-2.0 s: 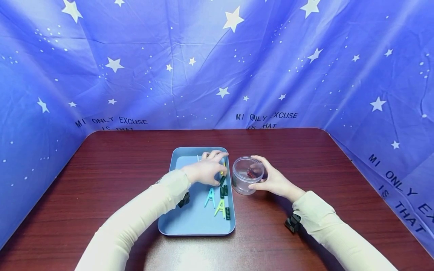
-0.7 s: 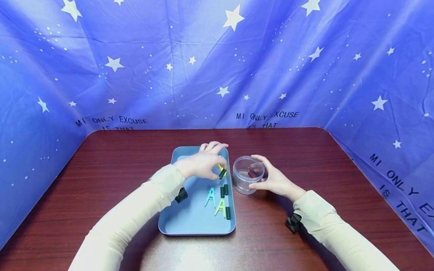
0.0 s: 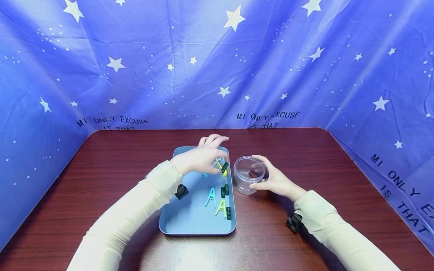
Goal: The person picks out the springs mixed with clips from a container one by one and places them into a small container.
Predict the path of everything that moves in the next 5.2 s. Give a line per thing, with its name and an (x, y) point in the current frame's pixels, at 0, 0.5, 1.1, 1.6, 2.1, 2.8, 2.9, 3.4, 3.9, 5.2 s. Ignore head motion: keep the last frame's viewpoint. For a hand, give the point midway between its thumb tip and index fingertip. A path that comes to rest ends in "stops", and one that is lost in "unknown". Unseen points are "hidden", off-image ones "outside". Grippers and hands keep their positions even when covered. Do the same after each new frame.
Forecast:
dark green spring: (224, 167) (231, 163) (243, 165) hidden hidden hidden hidden hidden hidden hidden
left hand: (228, 168) (235, 164) (248, 166) unknown

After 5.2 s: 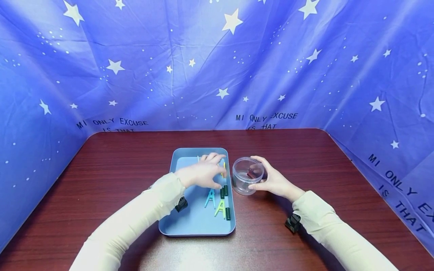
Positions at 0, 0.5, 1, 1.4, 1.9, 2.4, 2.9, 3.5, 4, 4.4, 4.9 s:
dark green spring: (222, 193) (222, 193) (222, 193) (222, 193) (222, 193) (221, 193) (220, 191) (220, 188) (221, 180) (224, 171) (232, 165)
left hand: (228, 184) (228, 189) (226, 194) (226, 194) (227, 196) (226, 195) (225, 193) (225, 189) (226, 181) (228, 173) (237, 167)

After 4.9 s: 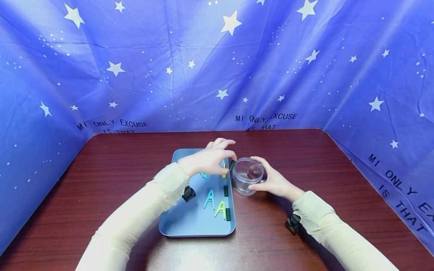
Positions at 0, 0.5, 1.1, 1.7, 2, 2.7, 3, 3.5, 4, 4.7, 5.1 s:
dark green spring: (232, 166) (240, 163) (244, 166) hidden hidden hidden hidden hidden hidden hidden hidden
left hand: (237, 167) (246, 165) (250, 166) (248, 166) (247, 165) (238, 168) (234, 169) (229, 173) (228, 181) (229, 192) (229, 193)

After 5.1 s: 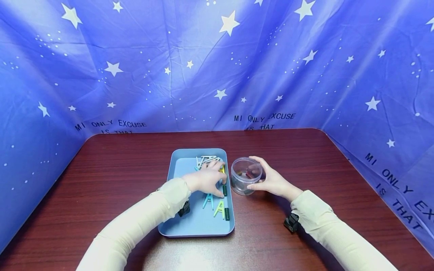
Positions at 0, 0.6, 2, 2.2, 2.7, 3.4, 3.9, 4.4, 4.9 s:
dark green spring: (224, 190) (224, 189) (222, 177) (223, 174) (227, 168) (243, 165) (245, 167) hidden hidden
left hand: (228, 193) (227, 191) (226, 179) (226, 176) (232, 170) (248, 167) (249, 168) (248, 167) (245, 166)

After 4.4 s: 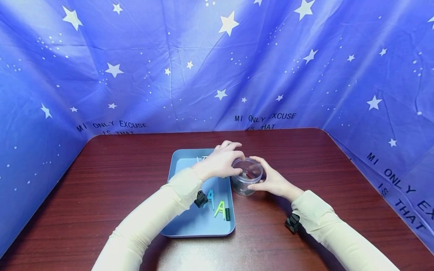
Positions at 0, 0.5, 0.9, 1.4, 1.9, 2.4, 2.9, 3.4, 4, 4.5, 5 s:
left hand: (248, 167) (245, 166) (240, 166) (232, 166) (228, 172) (230, 182) (231, 195) (231, 206) (230, 212) stops

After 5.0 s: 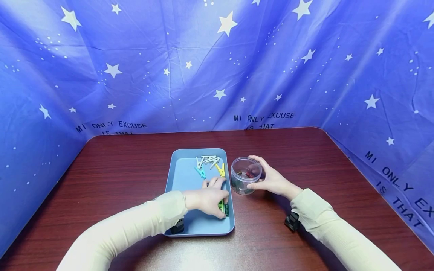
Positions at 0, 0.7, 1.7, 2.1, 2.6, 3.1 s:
dark green spring: (227, 211) (228, 211) (225, 198) (223, 186) (229, 173) (239, 168)
left hand: (229, 213) (230, 214) (227, 200) (226, 188) (231, 175) (242, 170)

